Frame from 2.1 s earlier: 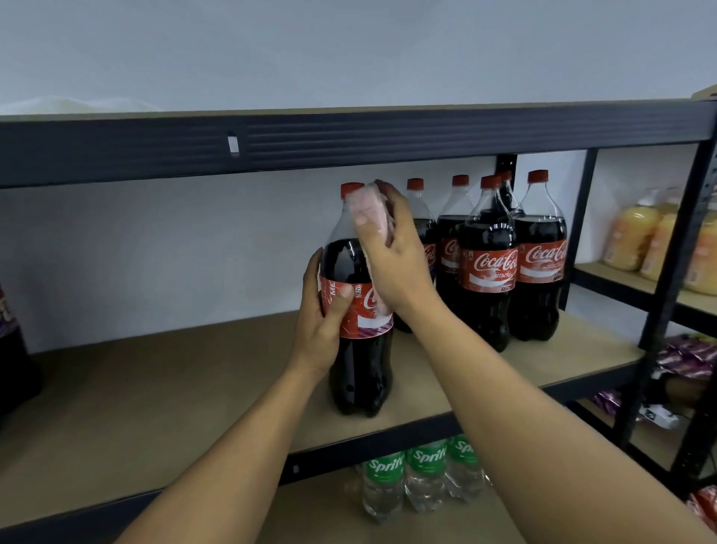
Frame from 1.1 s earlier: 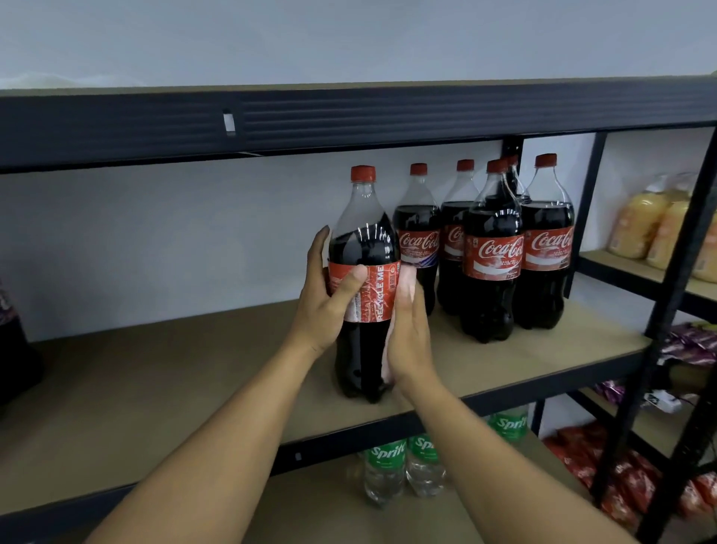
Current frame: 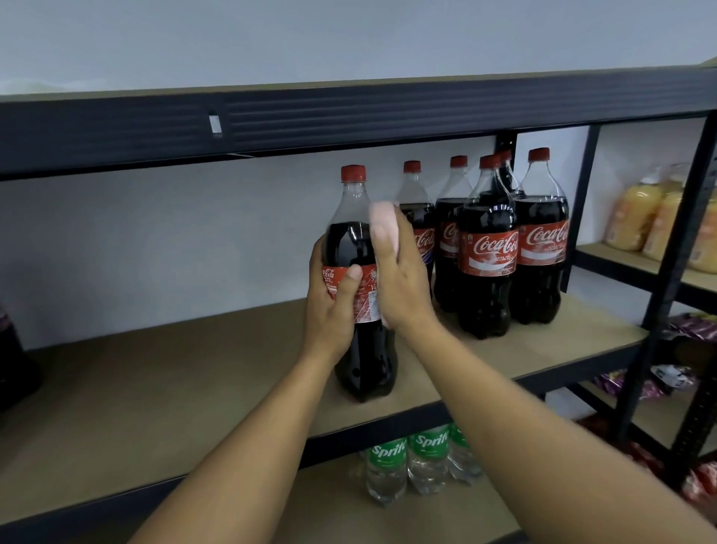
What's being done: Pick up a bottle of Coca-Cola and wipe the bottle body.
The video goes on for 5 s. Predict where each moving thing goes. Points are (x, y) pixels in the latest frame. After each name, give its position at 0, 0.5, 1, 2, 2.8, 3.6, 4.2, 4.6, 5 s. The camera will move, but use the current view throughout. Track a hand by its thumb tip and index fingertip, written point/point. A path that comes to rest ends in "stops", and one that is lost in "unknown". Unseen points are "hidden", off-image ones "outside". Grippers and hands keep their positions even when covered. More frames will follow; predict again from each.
pink cloth: (383, 232) (395, 328) (396, 327) (397, 302) (388, 244) (397, 323) (397, 322) (391, 294) (387, 239)
left hand: (357, 262)/(336, 235) (364, 267)/(329, 237) (367, 273)/(320, 233) (360, 269)/(335, 238) (356, 269)/(327, 241) (364, 271)/(322, 239) (369, 274)/(330, 234) (365, 262)/(333, 238) (362, 268)/(333, 238)
right hand: (377, 227)/(386, 199) (398, 308)/(399, 286) (398, 311)/(391, 291) (388, 282)/(389, 255) (384, 227)/(385, 201) (399, 307)/(402, 280) (397, 310)/(406, 282) (388, 284)/(403, 254) (381, 241)/(387, 213)

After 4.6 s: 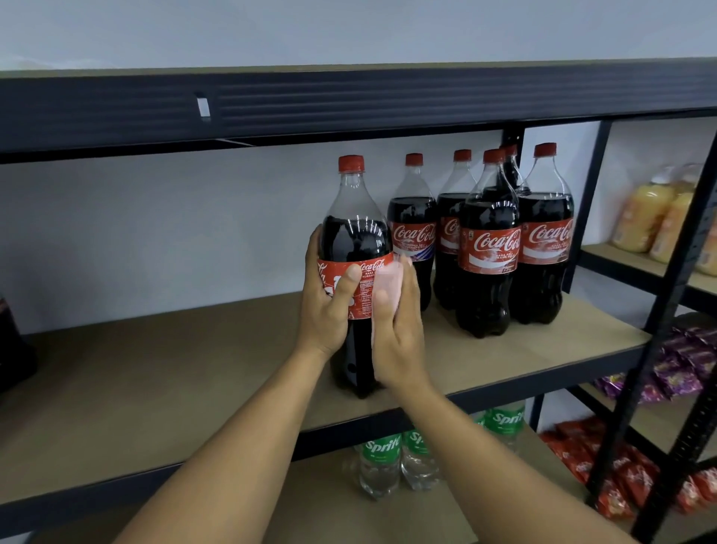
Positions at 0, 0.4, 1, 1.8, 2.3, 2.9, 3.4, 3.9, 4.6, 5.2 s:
pink cloth: (387, 289) (384, 233) (363, 179) (392, 322) (392, 322) (372, 196) (392, 309) (392, 245) (391, 307) (394, 306)
left hand: (360, 256)/(330, 230) (358, 262)/(330, 230) (351, 260)/(321, 230) (377, 264)/(318, 225) (368, 261)/(326, 227) (351, 258)/(324, 229) (351, 260)/(326, 231) (341, 263)/(317, 233) (355, 264)/(328, 233) (349, 261)/(328, 234)
right hand: (383, 279)/(401, 249) (377, 235)/(385, 206) (373, 169)/(379, 143) (396, 308)/(403, 280) (394, 307)/(403, 279) (374, 186)/(379, 163) (392, 288)/(382, 266) (390, 247)/(391, 216) (394, 289)/(389, 265) (396, 290)/(387, 269)

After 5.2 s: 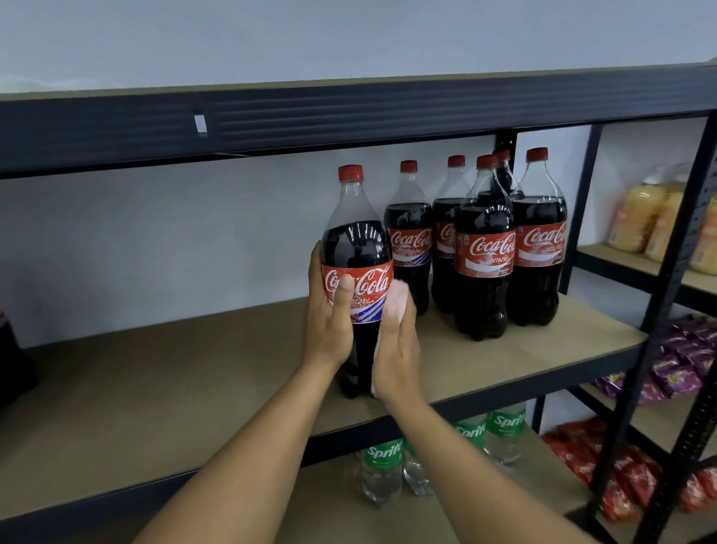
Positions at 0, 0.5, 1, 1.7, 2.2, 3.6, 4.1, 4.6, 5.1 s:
large Coca-Cola bottle: (357, 288) (359, 288) (412, 289) (448, 302) (443, 301) (361, 285) (350, 285) (346, 289) (256, 293)
pink cloth: (392, 312) (382, 219) (463, 236) (512, 186) (504, 183) (391, 297) (400, 317) (435, 344) (435, 344)
left hand: (347, 269)/(325, 242) (354, 267)/(325, 239) (418, 284)/(388, 231) (454, 318)/(425, 241) (455, 314)/(423, 239) (366, 271)/(331, 238) (353, 272)/(321, 242) (352, 325)/(326, 281) (281, 330)/(260, 287)
right hand: (394, 296)/(384, 276) (389, 222)/(398, 195) (472, 213)/(482, 193) (504, 164)/(502, 161) (496, 162)/(493, 154) (389, 291)/(400, 263) (400, 322)/(415, 304) (369, 306)/(372, 287) (292, 307)/(302, 283)

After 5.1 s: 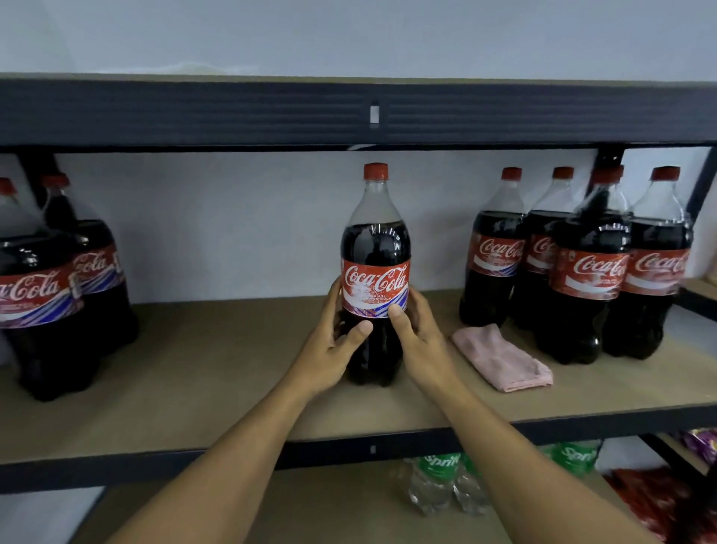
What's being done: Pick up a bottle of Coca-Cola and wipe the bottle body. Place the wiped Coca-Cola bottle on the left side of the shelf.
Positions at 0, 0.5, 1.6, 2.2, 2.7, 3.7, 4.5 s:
large Coca-Cola bottle: (375, 284) (240, 286) (142, 273) stops
large Coca-Cola bottle: (495, 252) (495, 252) (495, 252) (495, 252) (495, 252) (495, 252) (477, 250)
left hand: (369, 323)/(350, 278) (245, 315)/(226, 282) (143, 314)/(114, 283) (146, 318)/(112, 288) (149, 323)/(110, 290) (340, 287)/(342, 284) (471, 247)/(459, 230)
right hand: (387, 302)/(395, 279) (258, 303)/(262, 282) (167, 313)/(179, 289) (169, 325)/(185, 294) (170, 327)/(185, 297) (400, 271)/(398, 275) (491, 262)/(496, 255)

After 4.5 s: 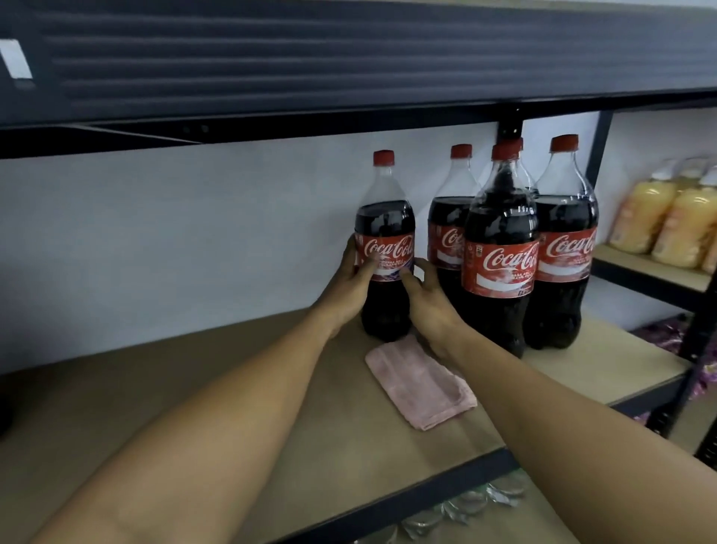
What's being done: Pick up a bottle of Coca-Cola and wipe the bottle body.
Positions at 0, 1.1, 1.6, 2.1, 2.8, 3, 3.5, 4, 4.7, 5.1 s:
large Coca-Cola bottle: (385, 252) (325, 339) (327, 345) (322, 346) (326, 351) (324, 352) (325, 356) (324, 355) (333, 343) (332, 353)
pink cloth: (419, 382) (419, 382) (397, 337) (381, 309) (338, 187) (381, 332) (347, 229) (349, 203) (385, 387) (384, 361)
left hand: (376, 251)/(363, 230) (316, 326)/(291, 276) (321, 329)/(291, 280) (331, 336)/(282, 272) (323, 322)/(289, 268) (314, 321)/(285, 268) (313, 323)/(276, 273) (309, 332)/(267, 277) (341, 332)/(288, 271) (352, 330)/(293, 270)
right hand: (402, 265)/(409, 254) (380, 324)/(376, 297) (409, 318)/(407, 329) (366, 275)/(360, 263) (334, 189)/(359, 145) (365, 319)/(367, 282) (344, 220)/(363, 172) (353, 191)/(358, 158) (388, 354)/(386, 315) (375, 331)/(388, 283)

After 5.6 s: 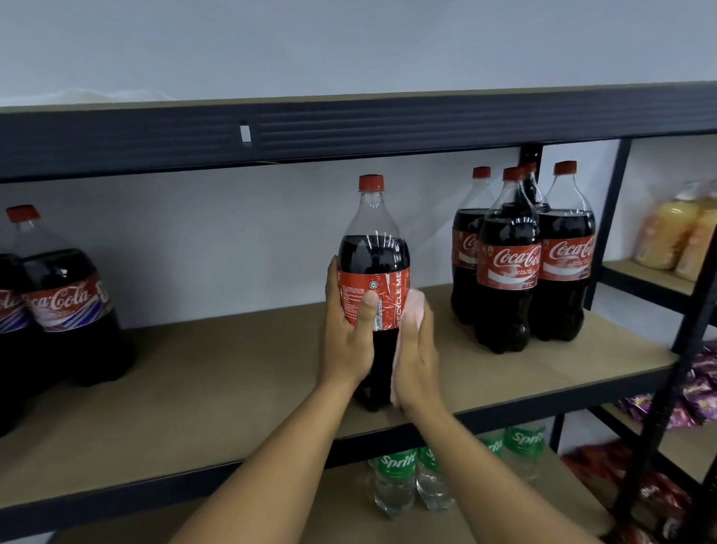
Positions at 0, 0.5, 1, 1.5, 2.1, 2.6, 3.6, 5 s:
pink cloth: (408, 320) (399, 244) (406, 331) (406, 306) (405, 315) (382, 205) (406, 293) (412, 268)
left hand: (371, 285)/(344, 252) (360, 287)/(335, 258) (384, 290)/(333, 250) (374, 286)/(347, 255) (373, 287)/(346, 254) (361, 286)/(336, 258) (367, 285)/(340, 254) (370, 286)/(347, 259)
right hand: (407, 304)/(398, 287) (394, 244)/(402, 217) (407, 320)/(409, 294) (398, 286)/(400, 268) (400, 297)/(397, 278) (385, 197)/(397, 176) (403, 278)/(401, 262) (404, 249)/(405, 239)

